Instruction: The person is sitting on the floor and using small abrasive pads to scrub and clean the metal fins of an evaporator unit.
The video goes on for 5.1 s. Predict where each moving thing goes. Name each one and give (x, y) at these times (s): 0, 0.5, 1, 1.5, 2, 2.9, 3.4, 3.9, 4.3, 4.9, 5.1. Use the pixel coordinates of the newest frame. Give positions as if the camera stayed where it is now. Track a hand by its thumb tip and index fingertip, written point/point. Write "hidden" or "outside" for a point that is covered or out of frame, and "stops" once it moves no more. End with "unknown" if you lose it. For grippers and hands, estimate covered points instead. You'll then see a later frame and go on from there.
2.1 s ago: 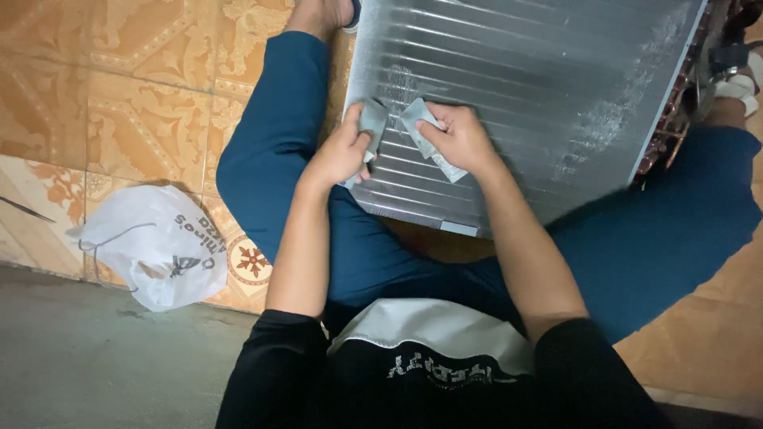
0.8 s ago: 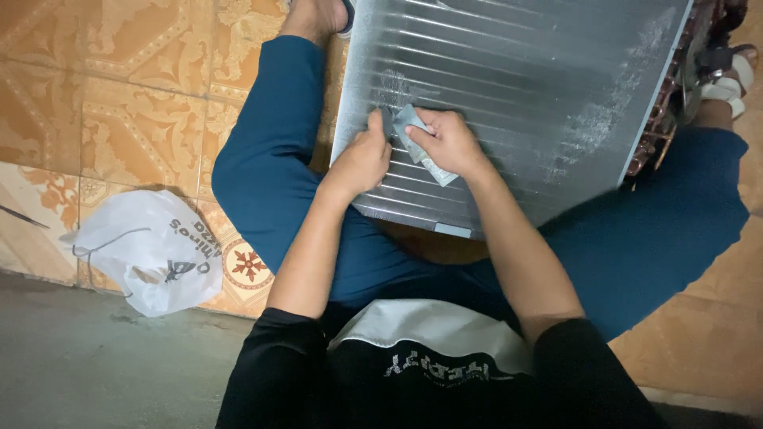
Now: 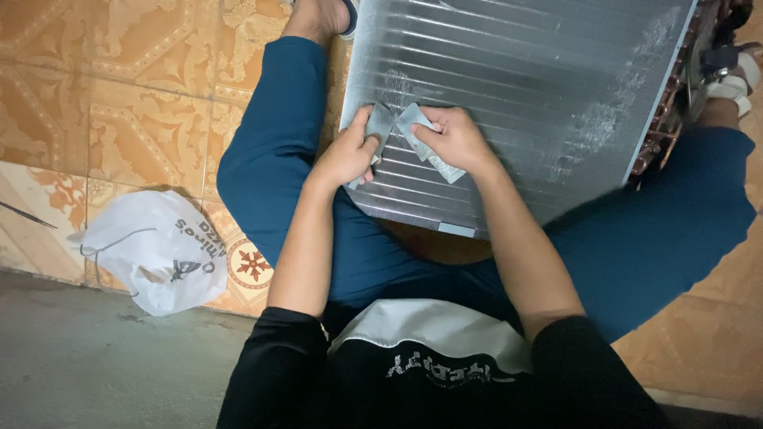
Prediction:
left hand: (375, 140)/(380, 114) (376, 141)/(379, 117) (377, 142)/(380, 116) (376, 143)/(377, 118) (376, 140)/(376, 114) (376, 142)/(374, 118) (377, 143)/(376, 116) (378, 143)/(377, 116) (365, 129)/(365, 104) (374, 144)/(375, 121) (377, 147)/(374, 121)

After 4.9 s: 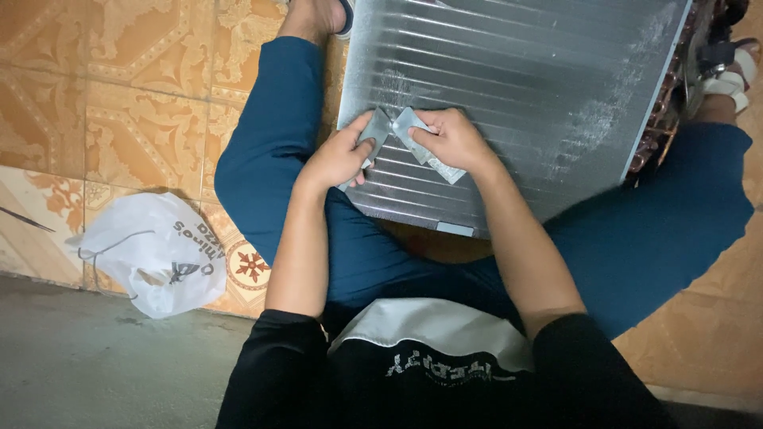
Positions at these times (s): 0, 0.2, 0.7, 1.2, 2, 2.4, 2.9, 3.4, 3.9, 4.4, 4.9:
narrow grey abrasive pad: (372, 139) (373, 140) (355, 128) (373, 138) (375, 138) (373, 134) (374, 138) (377, 134) (370, 141) (374, 142) (377, 139)
left hand: (370, 143)/(371, 120) (373, 146)/(370, 119) (353, 124)/(349, 94) (372, 141)/(371, 113) (376, 142)/(373, 116) (373, 133)/(372, 101) (374, 139)/(371, 114) (375, 138)/(376, 109) (370, 143)/(371, 115) (372, 144)/(372, 120) (375, 146)/(373, 122)
right hand: (412, 137)/(403, 121) (412, 138)/(402, 125) (413, 126)/(405, 105) (416, 133)/(406, 118) (415, 133)/(403, 124) (416, 124)/(409, 103) (415, 134)/(407, 117) (411, 133)/(404, 114) (415, 138)/(403, 121) (415, 139)/(400, 124) (413, 139)/(402, 128)

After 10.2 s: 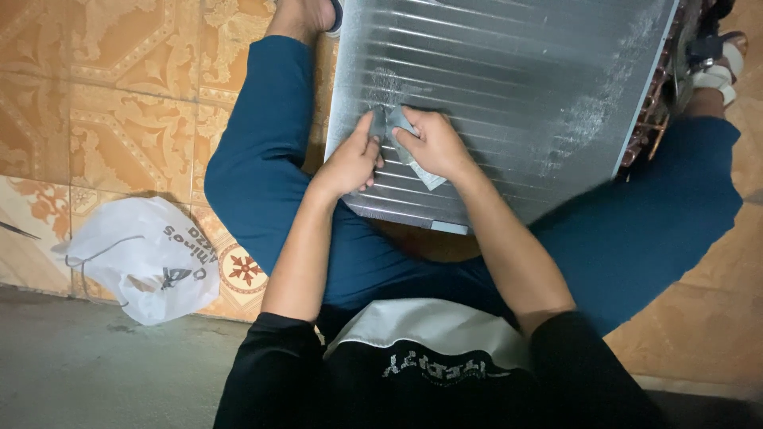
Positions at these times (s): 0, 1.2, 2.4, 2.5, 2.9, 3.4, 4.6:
narrow grey abrasive pad: (377, 131) (377, 135) (364, 97) (365, 98) (362, 96) (359, 97) (378, 118)
grey abrasive pad with printed label: (414, 149) (421, 148) (442, 89) (442, 90) (438, 90) (434, 95) (440, 121)
left hand: (373, 142)/(369, 118) (372, 140)/(371, 114) (381, 123)/(361, 68) (383, 126)/(361, 69) (383, 125)/(359, 66) (373, 113)/(358, 70) (382, 117)/(378, 123)
right hand: (399, 134)/(393, 128) (405, 135)/(397, 112) (432, 106)/(454, 69) (428, 108)/(455, 70) (407, 116)/(456, 64) (419, 107)/(449, 70) (427, 109)/(433, 87)

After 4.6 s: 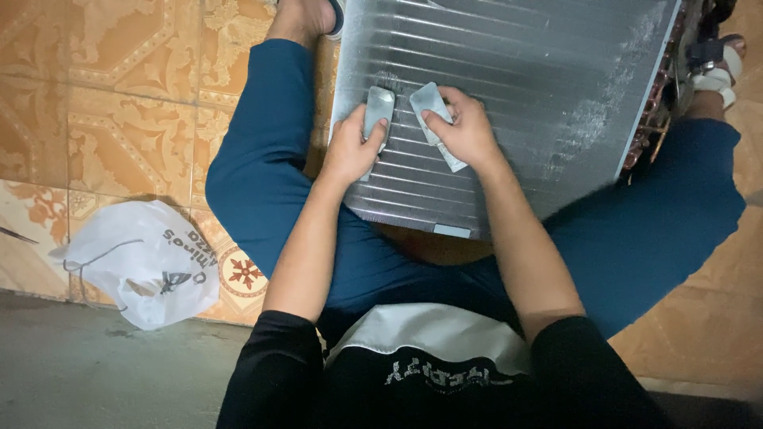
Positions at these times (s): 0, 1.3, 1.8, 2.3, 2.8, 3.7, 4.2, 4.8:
right hand: (426, 115)/(431, 93) (429, 125)/(435, 114) (426, 124)/(429, 119) (423, 116)/(426, 117) (422, 118)/(426, 117) (420, 118)/(420, 114) (418, 117)/(417, 117) (413, 117)/(415, 121)

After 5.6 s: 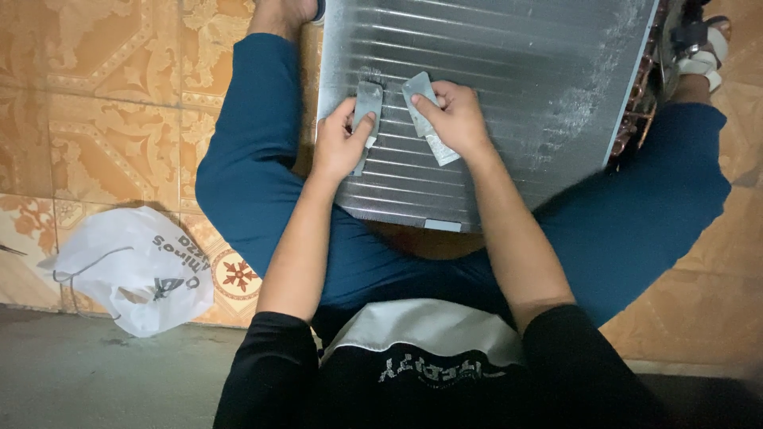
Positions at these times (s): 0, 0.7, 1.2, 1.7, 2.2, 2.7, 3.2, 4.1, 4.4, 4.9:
narrow grey abrasive pad: (366, 119) (359, 116) (363, 126) (367, 131) (366, 134) (369, 133) (346, 123) (357, 143) stops
grey abrasive pad with printed label: (429, 118) (428, 120) (419, 134) (419, 137) (418, 139) (416, 139) (424, 127) (413, 150) stops
left hand: (369, 121)/(370, 108) (363, 116)/(359, 102) (367, 126)/(366, 116) (371, 131)/(372, 119) (370, 135)/(372, 121) (373, 137)/(369, 121) (347, 125)/(347, 107) (363, 146)/(368, 131) stops
right hand: (417, 101)/(418, 100) (412, 107)/(421, 91) (405, 117)/(412, 114) (400, 123)/(410, 127) (402, 121)/(410, 121) (398, 123)/(406, 124) (406, 109)/(410, 102) (391, 138)/(403, 142) (391, 139)/(406, 145) (389, 132)/(390, 138)

